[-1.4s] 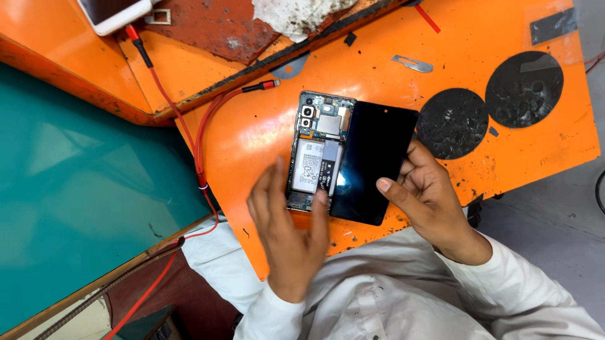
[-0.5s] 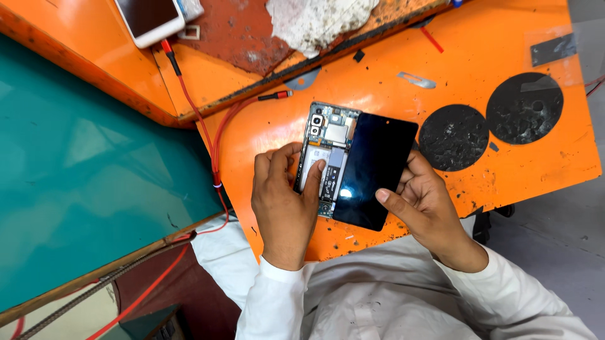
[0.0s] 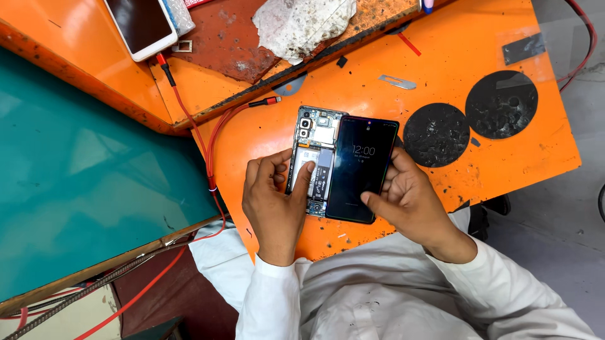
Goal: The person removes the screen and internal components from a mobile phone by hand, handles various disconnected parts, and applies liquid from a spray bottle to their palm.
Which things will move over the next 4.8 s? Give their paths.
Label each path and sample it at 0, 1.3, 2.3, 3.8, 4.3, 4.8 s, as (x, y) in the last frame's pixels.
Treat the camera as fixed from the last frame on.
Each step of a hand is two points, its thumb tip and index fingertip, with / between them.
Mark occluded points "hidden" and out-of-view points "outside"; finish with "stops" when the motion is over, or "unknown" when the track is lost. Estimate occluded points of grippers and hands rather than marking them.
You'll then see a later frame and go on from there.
black phone screen with copper backing: (362, 169) (360, 165) (370, 159) (372, 160) (459, 155) hidden
opened phone body with exposed battery: (314, 161) (327, 153) stops
left hand: (311, 165)/(291, 154) (331, 159)/(346, 125) (305, 172)/(306, 162) (293, 196)/(322, 200) (333, 242)/(334, 221) (328, 290)/(328, 285)
right hand: (367, 196)/(368, 147) (395, 155)/(367, 141) (393, 164)/(377, 142) (388, 166)/(379, 139) (470, 157)/(446, 140) unknown

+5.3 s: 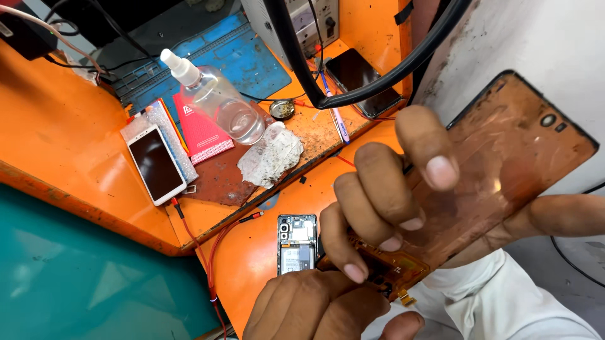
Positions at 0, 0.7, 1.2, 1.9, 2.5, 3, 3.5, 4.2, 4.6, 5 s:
black phone screen with copper backing: (468, 184) (460, 161) (436, 160) (445, 160) (469, 171) (468, 176) (469, 176) (465, 175) (460, 175) (453, 171)
left hand: (419, 317)/(377, 292) (391, 276)/(388, 247) (388, 267)/(384, 237) (358, 270)/(349, 253) (350, 270)/(325, 249) (271, 252)/(236, 236) (355, 280)/(345, 268) (335, 277)/(321, 278) (327, 284)/(313, 284) (314, 288)/(300, 294)
right hand: outside/(450, 194) (583, 153)/(416, 146) (538, 97)/(401, 131) (569, 114)/(423, 134) outside/(456, 165) outside/(456, 147) (592, 146)/(452, 152) (587, 143)/(457, 151) (588, 139)/(461, 145) (585, 127)/(458, 138)

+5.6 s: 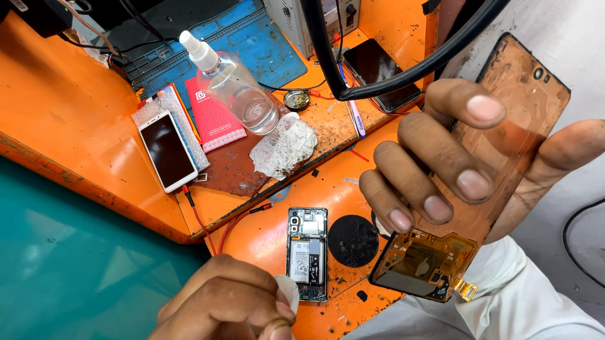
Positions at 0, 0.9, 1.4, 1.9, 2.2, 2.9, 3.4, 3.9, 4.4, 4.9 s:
black phone screen with copper backing: (475, 172) (474, 163) (477, 159) (484, 156) (479, 157) (498, 140) (489, 137) (491, 136) (503, 125) (486, 120)
left hand: (295, 303)/(269, 315) (279, 307)/(215, 314) (313, 282)/(293, 277) (353, 257)/(327, 235) (338, 250)/(327, 245) (327, 321)/(300, 330) (232, 293)/(224, 286) (351, 241)/(342, 232) (298, 264)/(288, 265) (329, 278)/(325, 228)
right hand: outside/(487, 123) (594, 125)/(491, 131) (599, 137)/(496, 134) (603, 136)/(496, 128) (597, 137)/(490, 133) (592, 130)/(515, 104) (587, 134)/(501, 105) (596, 146)/(498, 112) (589, 132)/(509, 93) (593, 122)/(476, 88)

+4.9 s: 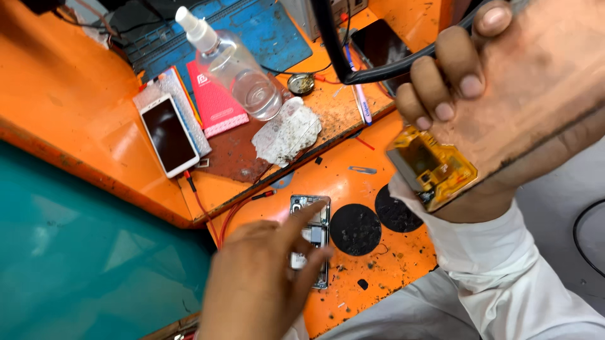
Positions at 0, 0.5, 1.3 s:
black phone screen with copper backing: (510, 99) (328, 153) (341, 169)
left hand: (333, 262)/(331, 212) (234, 218)/(223, 205) (245, 100)/(204, 93)
right hand: outside/(502, 63) (363, 173)/(360, 141) (347, 157)/(328, 136)

